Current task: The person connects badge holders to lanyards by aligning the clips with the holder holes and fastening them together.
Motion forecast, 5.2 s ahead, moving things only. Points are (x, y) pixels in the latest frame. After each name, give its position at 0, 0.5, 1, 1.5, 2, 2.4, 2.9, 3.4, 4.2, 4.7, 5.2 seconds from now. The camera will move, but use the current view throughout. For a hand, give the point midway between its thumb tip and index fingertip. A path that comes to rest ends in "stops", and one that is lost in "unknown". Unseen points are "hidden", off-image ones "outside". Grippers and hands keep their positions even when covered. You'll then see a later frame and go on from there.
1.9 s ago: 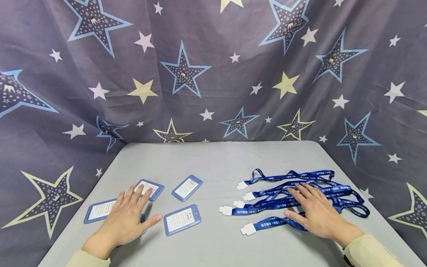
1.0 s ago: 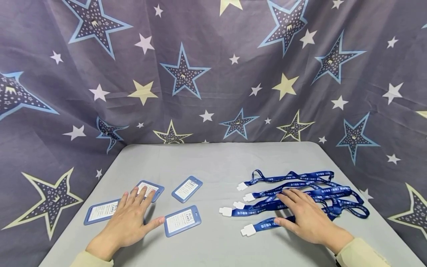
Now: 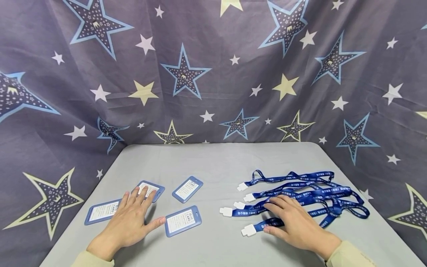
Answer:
blue lanyard with white clip: (315, 214) (315, 214) (315, 214) (315, 214) (307, 217) (307, 217) (308, 217) (307, 218) (308, 221) stops
right hand: (258, 215) (255, 218) (249, 222) (245, 226) (243, 229) (242, 230) (242, 230) stops

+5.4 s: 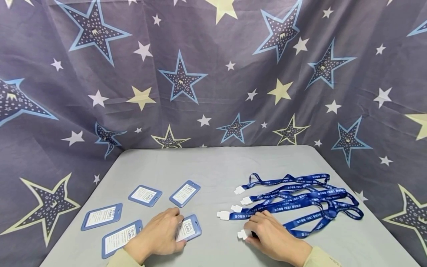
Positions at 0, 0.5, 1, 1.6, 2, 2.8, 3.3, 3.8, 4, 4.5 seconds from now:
blue badge holder: (183, 230) (186, 234) (191, 238) (198, 239) (200, 241) (203, 243) (204, 243) stops
blue lanyard with white clip: (302, 221) (301, 222) (301, 223) (299, 225) (298, 225) (296, 227) (295, 229) stops
left hand: (179, 231) (182, 235) (188, 239) (194, 240) (196, 242) (199, 244) stops
right hand: (241, 236) (240, 235) (241, 238) (238, 239) (237, 240) (233, 242) (230, 243) stops

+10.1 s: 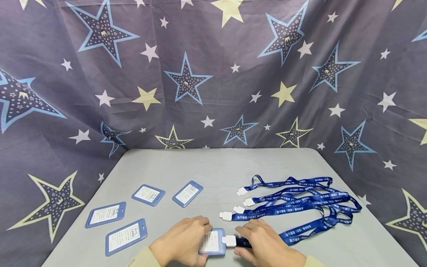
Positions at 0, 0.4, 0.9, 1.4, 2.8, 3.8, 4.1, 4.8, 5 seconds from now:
left hand: (203, 244) (200, 244) (198, 244) (201, 240) (205, 233) stops
right hand: (229, 238) (229, 238) (230, 238) (231, 237) (232, 224) (227, 215) (227, 214) (224, 215) (224, 216)

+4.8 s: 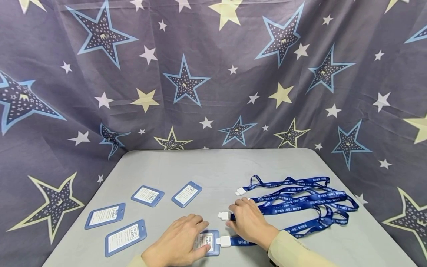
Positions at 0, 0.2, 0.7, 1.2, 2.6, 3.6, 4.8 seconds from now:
left hand: (204, 233) (202, 233) (198, 232) (196, 231) (194, 219) (190, 204) (183, 196)
right hand: (223, 214) (222, 216) (221, 217) (220, 220) (222, 225) stops

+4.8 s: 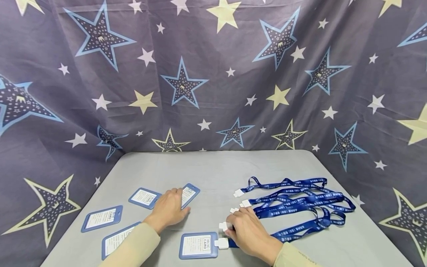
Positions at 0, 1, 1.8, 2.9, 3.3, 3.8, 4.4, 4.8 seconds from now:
blue badge holder: (186, 196) (185, 196) (185, 198) (191, 206) (195, 211) (196, 214) (197, 217) (198, 220)
left hand: (181, 198) (178, 196) (177, 205) (182, 211) (186, 215) (187, 217) (187, 219) (189, 223)

